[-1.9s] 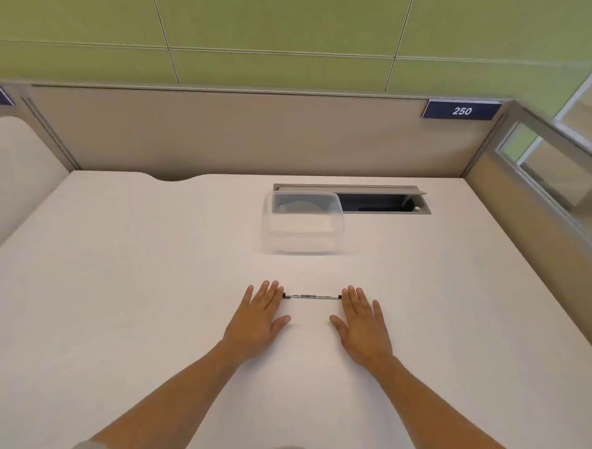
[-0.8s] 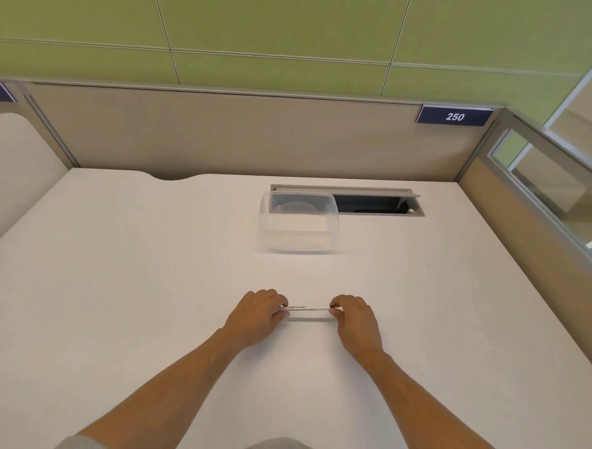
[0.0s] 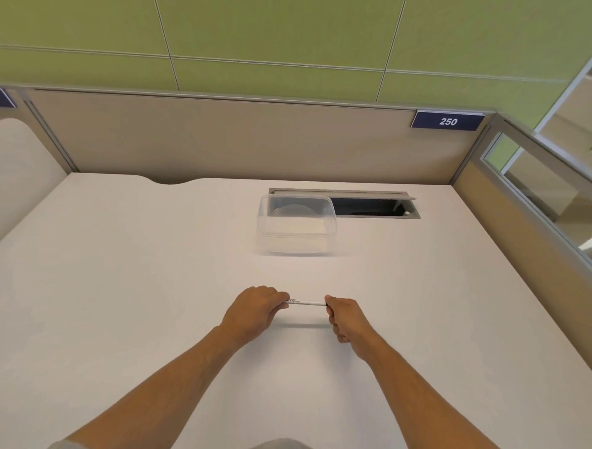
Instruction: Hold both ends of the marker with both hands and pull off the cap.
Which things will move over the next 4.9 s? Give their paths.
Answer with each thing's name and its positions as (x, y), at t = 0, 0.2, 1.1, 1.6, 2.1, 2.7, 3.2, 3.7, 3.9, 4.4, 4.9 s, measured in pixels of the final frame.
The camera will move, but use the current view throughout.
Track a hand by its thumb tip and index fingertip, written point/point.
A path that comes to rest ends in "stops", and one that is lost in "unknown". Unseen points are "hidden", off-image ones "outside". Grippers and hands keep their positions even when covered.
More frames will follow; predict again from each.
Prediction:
white marker barrel with black end: (296, 302) (295, 302) (295, 298) (297, 297) (294, 294) (296, 294) (296, 292) stops
left hand: (287, 300)/(284, 301) (288, 299)/(284, 301) (285, 295)/(276, 304) (288, 295)/(285, 296) (284, 291)/(282, 293) (287, 291)/(284, 295) (287, 290)/(281, 295) stops
right hand: (330, 302)/(334, 314) (329, 304)/(333, 314) (333, 300)/(326, 303) (333, 291)/(334, 311) (331, 299)/(326, 298) (332, 296)/(327, 301) (332, 283)/(327, 304) (335, 284)/(330, 293) (338, 280)/(331, 299) (333, 285)/(330, 283) (333, 295)/(327, 291)

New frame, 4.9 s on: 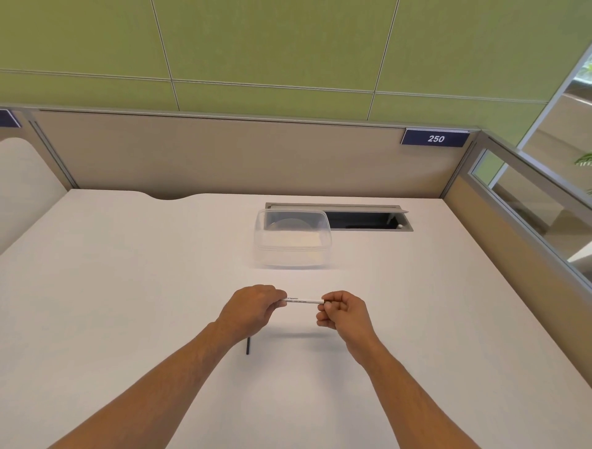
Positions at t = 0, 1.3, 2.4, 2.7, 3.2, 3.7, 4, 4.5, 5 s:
left hand: (283, 298)/(281, 301) (281, 298)/(279, 301) (281, 299)/(279, 302) (280, 298)/(276, 302) (281, 299)/(279, 302) (280, 296)/(275, 302) (281, 299)/(277, 303) (280, 301)/(269, 311) (279, 301)/(269, 313)
right hand: (328, 307)/(323, 303) (327, 305)/(322, 299) (325, 294)/(322, 311) (319, 297)/(317, 301) (327, 304)/(321, 305) (323, 287)/(319, 300) (324, 293)/(320, 311) (326, 304)/(320, 303) (328, 305)/(318, 300)

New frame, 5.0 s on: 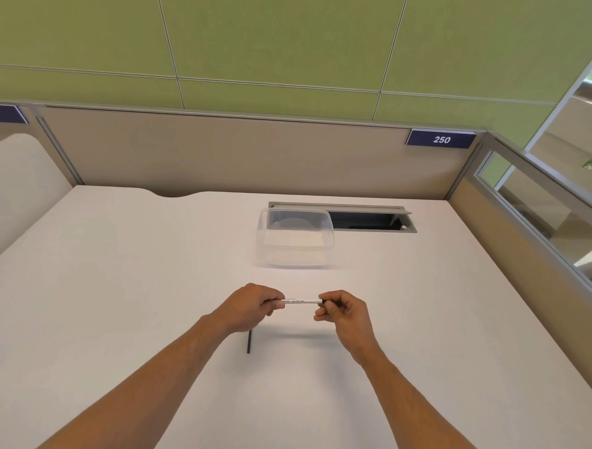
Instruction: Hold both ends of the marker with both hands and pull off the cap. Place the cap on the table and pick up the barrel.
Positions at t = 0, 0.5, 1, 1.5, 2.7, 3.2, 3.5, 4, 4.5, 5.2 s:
white marker barrel with black end: (289, 301) (284, 305) (284, 304) (283, 309) (296, 313) (324, 288) (333, 297) (319, 304) (331, 305) (339, 303)
black marker end cap: (323, 302) (338, 302) (341, 321) (342, 325) hidden hidden hidden hidden hidden hidden
left hand: (280, 301)/(270, 312) (276, 305)/(264, 315) (277, 303)/(266, 314) (276, 308)/(263, 315) (293, 308)/(293, 305) (302, 321)/(286, 293) (311, 343)/(291, 319) (309, 341)/(293, 312) (309, 339)/(300, 316) (295, 325)/(295, 331)
right hand: (329, 306)/(320, 301) (346, 309)/(343, 306) (343, 330)/(344, 332) (348, 334)/(346, 339) (303, 315)/(301, 313) (319, 309)/(323, 310) (321, 305)/(322, 304) (310, 312)/(310, 309) (317, 311)/(319, 312) (322, 309)/(325, 310)

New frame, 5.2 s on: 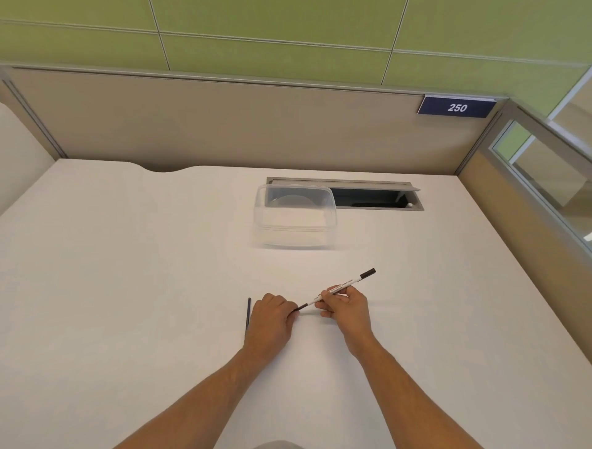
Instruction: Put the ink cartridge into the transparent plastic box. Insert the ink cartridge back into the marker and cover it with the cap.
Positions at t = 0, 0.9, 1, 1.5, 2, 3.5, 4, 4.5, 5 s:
white marker barrel with black end: (341, 287) (350, 269) (350, 269) (343, 268) (341, 265) (340, 292) (342, 288) stops
thin black ink cartridge: (298, 309) (287, 211) (286, 205) (289, 214) (291, 221) stops
thin dark ink cartridge: (248, 318) (248, 318) (248, 318) (248, 318) (248, 318) (255, 307) (279, 285) (283, 282) (286, 282)
left hand: (295, 310)/(294, 315) (287, 219)/(283, 217) (287, 211)/(284, 208) (288, 212)/(285, 206) (283, 197)/(282, 202) (256, 293)/(257, 291) (273, 280)/(270, 280) (276, 277)/(272, 278) (278, 283)/(273, 283)
right hand: (323, 293)/(326, 294) (331, 272)/(331, 273) (332, 272)/(331, 274) (327, 272)/(327, 273) (325, 269)/(323, 271) (320, 295)/(320, 295) (321, 289)/(319, 290) (321, 287)/(320, 287) (324, 285)/(322, 284)

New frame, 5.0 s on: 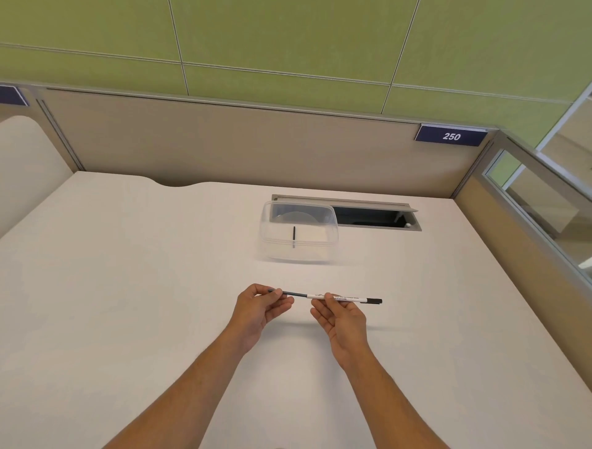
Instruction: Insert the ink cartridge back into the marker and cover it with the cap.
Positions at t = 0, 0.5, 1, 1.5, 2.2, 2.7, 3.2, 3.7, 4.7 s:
white marker barrel with black end: (345, 299) (335, 299) (321, 297) (289, 276) (273, 299) (268, 308) (268, 310) (266, 314) (271, 313)
black marker end cap: hidden hidden hidden hidden (341, 325) (321, 304) (311, 303) (311, 310) hidden
left hand: (281, 293)/(276, 293) (297, 301)/(298, 297) (303, 293)/(304, 289) (296, 279)/(295, 277) (297, 293)/(299, 288) (298, 298)/(303, 295) (301, 301)/(306, 297) (299, 311)/(305, 310) (306, 319)/(309, 317)
right hand: (325, 296)/(323, 296) (315, 297)/(313, 296) (310, 291)/(298, 294) (324, 303)/(322, 310) (347, 330)/(347, 335) (329, 312)/(326, 312) (322, 310)/(319, 309) (326, 311)/(318, 315) (313, 314)/(314, 319)

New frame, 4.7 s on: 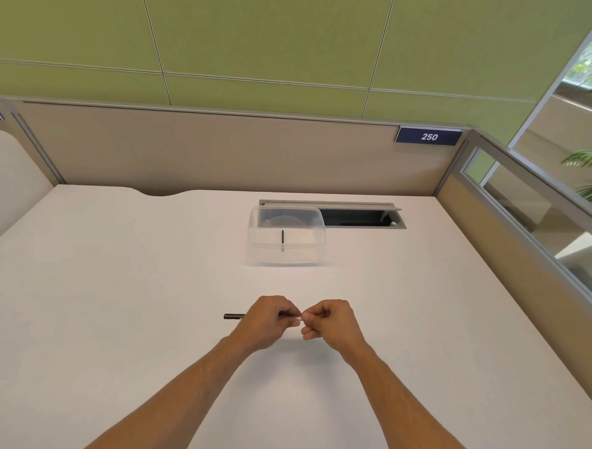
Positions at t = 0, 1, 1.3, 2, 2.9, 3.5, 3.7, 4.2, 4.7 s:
white marker barrel with black end: (263, 317) (286, 301) (285, 306) (287, 307) (290, 316) (287, 310) stops
left hand: (297, 320)/(300, 318) (269, 305)/(273, 296) (265, 308)/(269, 308) (264, 308)/(270, 311) (271, 313)/(273, 314) (266, 316)/(270, 307) (266, 314)/(269, 310) (266, 311)/(269, 312) (271, 310)/(270, 310)
right hand: (304, 315)/(305, 320) (325, 308)/(323, 311) (324, 308)/(321, 310) (324, 299)/(320, 320) (326, 311)/(327, 330) (327, 311)/(320, 311) (327, 310)/(321, 310) (325, 301)/(323, 323) (324, 302)/(329, 321)

